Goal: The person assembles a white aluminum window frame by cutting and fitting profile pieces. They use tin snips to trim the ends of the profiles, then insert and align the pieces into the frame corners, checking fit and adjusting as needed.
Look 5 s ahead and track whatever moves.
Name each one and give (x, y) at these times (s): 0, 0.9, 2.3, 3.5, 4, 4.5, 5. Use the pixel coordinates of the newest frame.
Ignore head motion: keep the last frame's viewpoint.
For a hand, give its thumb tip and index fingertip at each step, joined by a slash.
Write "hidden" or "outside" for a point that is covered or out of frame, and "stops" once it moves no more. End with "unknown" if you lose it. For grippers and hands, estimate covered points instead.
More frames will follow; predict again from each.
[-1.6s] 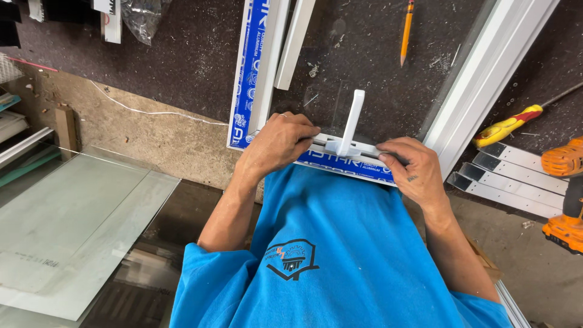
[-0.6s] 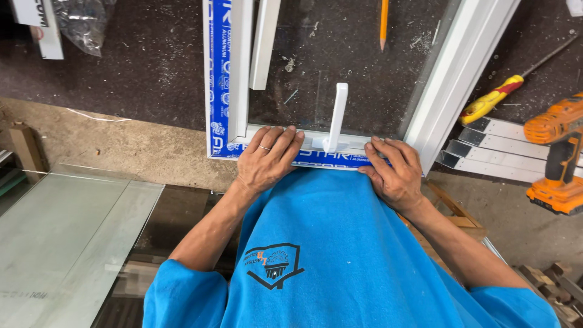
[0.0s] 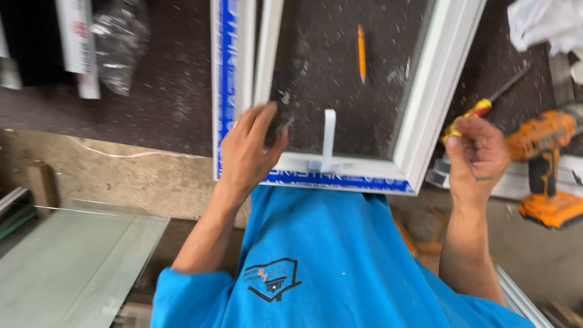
white glazing bead profile: (268, 46) outside outside outside stops
left hand: (285, 134)/(274, 104) (328, 5)/outside outside outside (247, 8)/outside (253, 36)/outside outside
right hand: (443, 137)/(462, 122) outside outside outside (378, 23)/(382, 17) (376, 82)/(379, 74) (404, 126)/(409, 120)

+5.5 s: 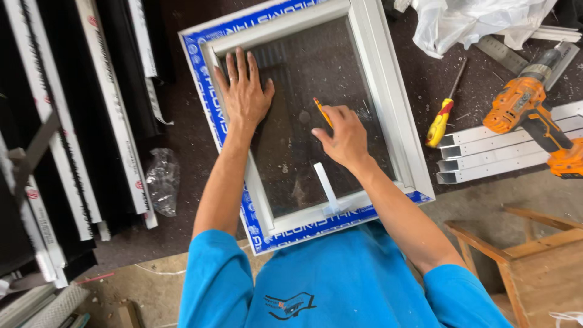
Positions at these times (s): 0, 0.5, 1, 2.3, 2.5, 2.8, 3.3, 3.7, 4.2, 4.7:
white glazing bead profile: (281, 32) (281, 32) (287, 29) (461, 124) (470, 150) (468, 218) (507, 244) (503, 248) (458, 207) (415, 164)
orange pencil: (323, 113) (344, 125) hidden (501, 158) stops
left hand: (268, 82)/(248, 53) (266, 78)/(239, 47) (295, 55)/(280, 24) (342, 108)/(336, 92) (339, 109)/(332, 96) (387, 181)/(380, 119) (422, 198)/(396, 171) (435, 222)/(397, 190) (413, 203)/(395, 176) (387, 191)/(374, 176)
right hand: (318, 129)/(324, 111) (348, 133)/(348, 122) (431, 111)/(440, 99) (410, 81)/(414, 43) (405, 118)/(428, 77) (381, 139)/(393, 113) (396, 181)/(406, 165) (408, 208)/(422, 188) (396, 193)/(402, 173) (376, 188)/(374, 174)

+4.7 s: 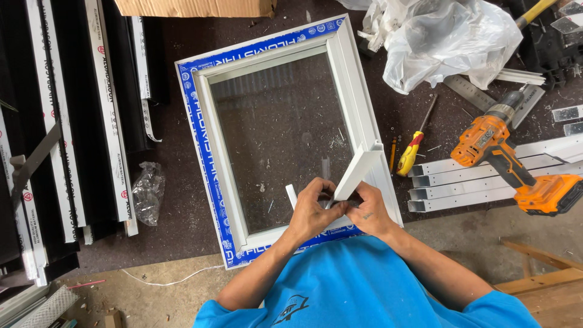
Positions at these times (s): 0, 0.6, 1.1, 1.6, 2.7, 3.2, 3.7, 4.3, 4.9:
white glazing bead profile: (355, 173) (382, 170) (410, 130) (400, 121) (363, 123) (358, 107) (345, 131) (278, 82) (268, 55)
left hand: (347, 204)/(336, 190) (380, 240)/(383, 213) (370, 226)/(363, 183) (352, 188)/(351, 167) (365, 238)/(372, 198) (341, 191)/(340, 148) (340, 155)/(333, 131) (276, 93)/(280, 76) (265, 61)/(266, 47)
right hand: (342, 204)/(340, 191) (366, 249)/(362, 216) (368, 210)/(371, 188) (349, 190)/(349, 169) (355, 224)/(342, 202) (347, 194)/(347, 180) (339, 155)/(345, 124) (329, 77)/(327, 73) (315, 46)/(311, 50)

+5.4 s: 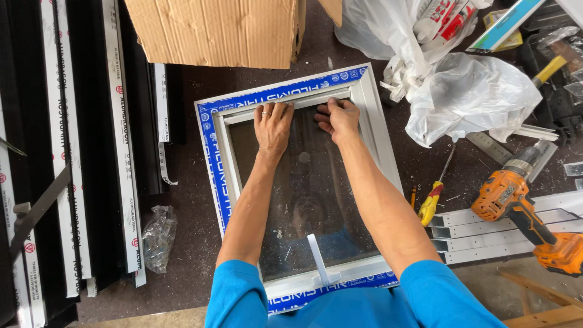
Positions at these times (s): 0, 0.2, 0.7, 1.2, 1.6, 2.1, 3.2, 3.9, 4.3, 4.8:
white aluminum window with blue tape: (302, 187) (302, 187) (302, 187) (302, 187) (302, 187) (302, 187) (307, 199) (309, 213) (310, 211) (314, 205)
left hand: (288, 111)/(290, 101) (288, 109)/(289, 95) (292, 112)/(278, 83) (292, 114)/(277, 86) (295, 111)/(278, 85) (298, 110)/(272, 88) (305, 221)/(301, 207) (368, 271)/(356, 272) (333, 313)/(322, 285) (314, 325)/(315, 311)
right hand: (332, 98)/(328, 103) (333, 96)/(330, 102) (334, 98)/(331, 104) (333, 98)/(332, 105) (320, 110)/(329, 83) (324, 108)/(325, 77) (389, 295)/(400, 280) (372, 315)/(382, 283) (375, 318)/(382, 300) (378, 317)/(378, 310)

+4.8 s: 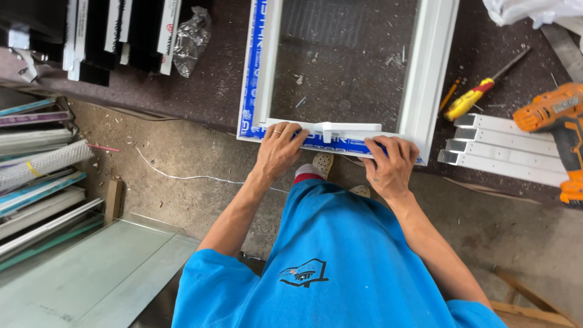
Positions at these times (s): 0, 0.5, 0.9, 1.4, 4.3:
white aluminum window with blue tape: (342, 55) (337, 23) (339, 30) outside outside
white glazing bead profile: (332, 128) (326, 117) (329, 123) (326, 90) hidden
left hand: (302, 150)/(308, 130) (255, 36)/(233, 22) (260, 10)/(243, 16) outside outside
right hand: (365, 157)/(368, 142) (411, 87)/(440, 66) (416, 51)/(435, 46) (467, 37)/(497, 41) (308, 81)/(311, 85)

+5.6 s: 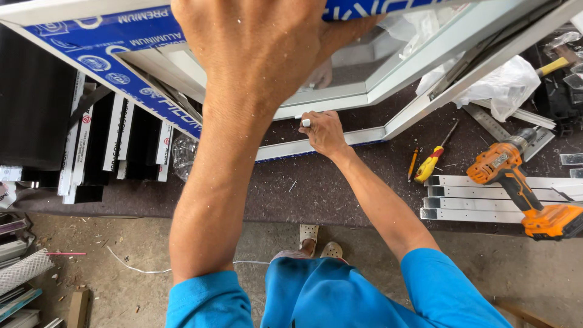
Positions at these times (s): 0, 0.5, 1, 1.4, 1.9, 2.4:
white aluminum window with blue tape: (319, 73) (312, 58) (308, 48) (300, 38) (306, 43) (331, 97)
right hand: (297, 127)/(305, 128) (297, 113)/(299, 112) (293, 88)/(292, 79) (280, 63)/(282, 49) (302, 162)/(303, 138) (312, 191)/(315, 180)

